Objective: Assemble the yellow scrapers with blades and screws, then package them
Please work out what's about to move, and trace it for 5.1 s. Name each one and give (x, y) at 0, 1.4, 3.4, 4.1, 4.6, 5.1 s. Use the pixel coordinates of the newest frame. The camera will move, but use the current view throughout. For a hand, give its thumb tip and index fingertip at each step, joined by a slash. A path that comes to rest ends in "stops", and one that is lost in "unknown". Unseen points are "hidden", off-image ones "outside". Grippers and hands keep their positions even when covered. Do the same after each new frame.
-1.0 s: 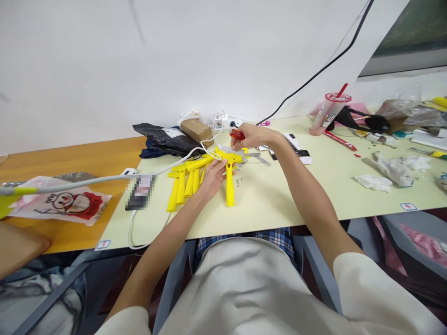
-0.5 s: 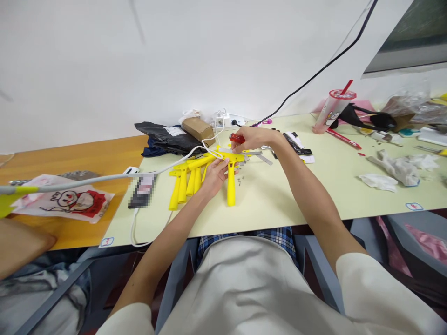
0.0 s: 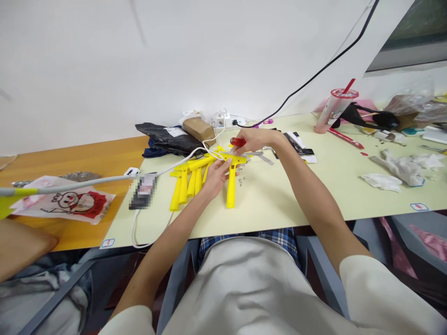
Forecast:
left hand: (233, 160)/(233, 158) (232, 159)/(229, 159) (225, 155)/(224, 156) (227, 157)/(224, 157) (227, 157)/(226, 155) (231, 160)/(227, 160)
right hand: (237, 157)/(243, 153) (238, 147)/(241, 147) unknown

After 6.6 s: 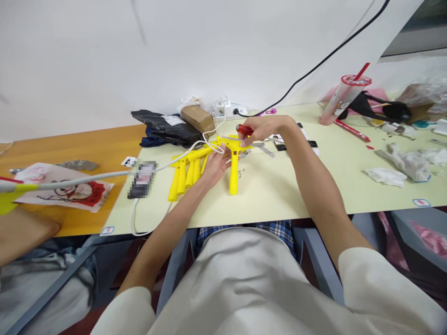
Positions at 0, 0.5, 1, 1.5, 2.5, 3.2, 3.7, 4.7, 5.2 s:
red-handled screwdriver: (244, 129) (270, 116) (253, 129) (249, 134) (248, 131) (247, 129) (244, 128) (247, 116) (248, 132)
yellow scraper: (235, 165) (259, 159) (254, 168) (251, 171) (249, 166) (242, 165) (234, 165) (232, 142) (226, 159)
left hand: (227, 144)/(229, 148) (244, 161)/(241, 156) (236, 144)/(232, 147) (241, 153)/(234, 151) (234, 148)/(231, 144) (231, 145)/(226, 141) (233, 143)/(232, 146) (242, 152)/(244, 142) (232, 143)/(221, 143)
right hand: (242, 148)/(245, 144) (259, 138)/(266, 133) (251, 149)/(258, 142) (247, 157)/(254, 144) (243, 150)/(251, 144) (244, 149)/(251, 144) (244, 146)/(250, 135) (240, 138)/(246, 134) (252, 147)/(252, 143)

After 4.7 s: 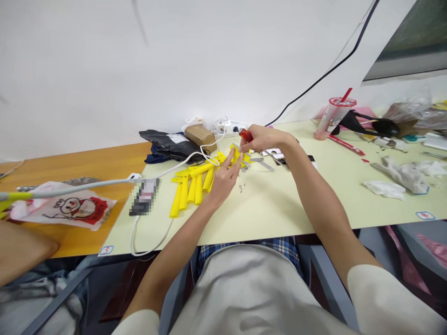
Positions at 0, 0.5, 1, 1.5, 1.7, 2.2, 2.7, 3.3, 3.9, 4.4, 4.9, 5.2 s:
red-handled screwdriver: (247, 135) (248, 148) (244, 176) (243, 156) (243, 156) (243, 154) (240, 155) (239, 153) (244, 155) stops
yellow scraper: (233, 158) (228, 174) (224, 180) (226, 181) (226, 183) stops
left hand: (242, 167)/(244, 157) (233, 160)/(223, 159) (229, 167)/(222, 165) (230, 169)/(224, 166) (230, 169)/(224, 165) (230, 170)/(223, 166) (232, 171)/(225, 167) (231, 171)/(224, 166) (231, 171)/(224, 167) (231, 172)/(224, 167) (232, 173)/(227, 169) (233, 172)/(227, 169)
right hand: (240, 154)/(246, 150) (252, 162)/(252, 158) (246, 185)/(248, 181) (244, 164)/(248, 162) (243, 165)/(246, 162) (241, 166)/(245, 161) (244, 169)/(246, 162) (242, 166)/(245, 161) (242, 163)/(245, 162) (244, 162)/(244, 164) (245, 164)/(246, 164) (242, 166)/(244, 163)

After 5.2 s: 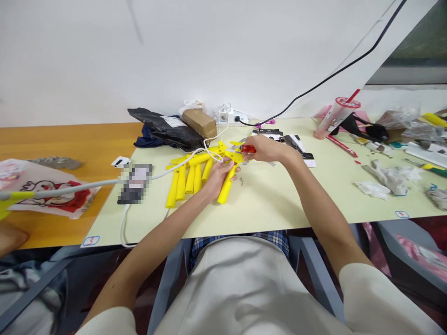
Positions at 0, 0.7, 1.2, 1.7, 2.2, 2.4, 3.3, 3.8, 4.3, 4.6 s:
red-handled screwdriver: (248, 149) (249, 146) (256, 130) (291, 113) (282, 116) (285, 113) (267, 120) (265, 122) (263, 128) (269, 128)
right hand: (246, 158)/(249, 155) (246, 158)/(250, 153) (242, 141)/(255, 139) (303, 68)/(279, 122) (261, 92)/(270, 122) (269, 87)/(274, 121) (259, 106)/(257, 101) (258, 125)/(262, 101) (262, 135)/(257, 127) (265, 136)/(270, 126)

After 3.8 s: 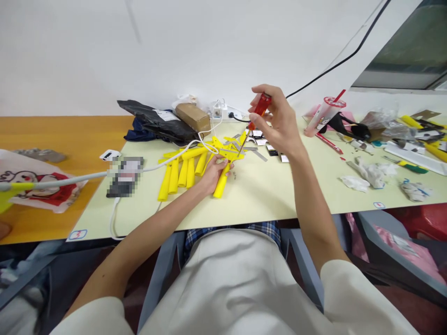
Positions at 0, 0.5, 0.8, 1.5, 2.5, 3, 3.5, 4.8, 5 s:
right hand: (250, 116)/(254, 94) (253, 127)/(248, 118) (256, 127)/(261, 118) (250, 125)/(259, 114) (258, 121)/(262, 114) (259, 122)/(263, 113) (251, 125)/(262, 115) (254, 127)/(255, 116) (248, 123)/(246, 112)

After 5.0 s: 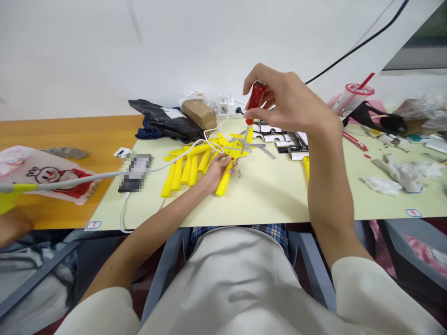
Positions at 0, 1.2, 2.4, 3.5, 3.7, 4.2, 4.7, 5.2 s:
red-handled screwdriver: (252, 111) (242, 128) (254, 102) (260, 99) (262, 99) (262, 101) (273, 93) (262, 103)
right hand: (248, 117)/(246, 104) (233, 135)/(242, 123) (247, 106)/(247, 88) (258, 98)/(264, 81) (260, 96)/(266, 81) (259, 94)/(266, 83) (267, 85)/(281, 76) (254, 100)/(264, 84)

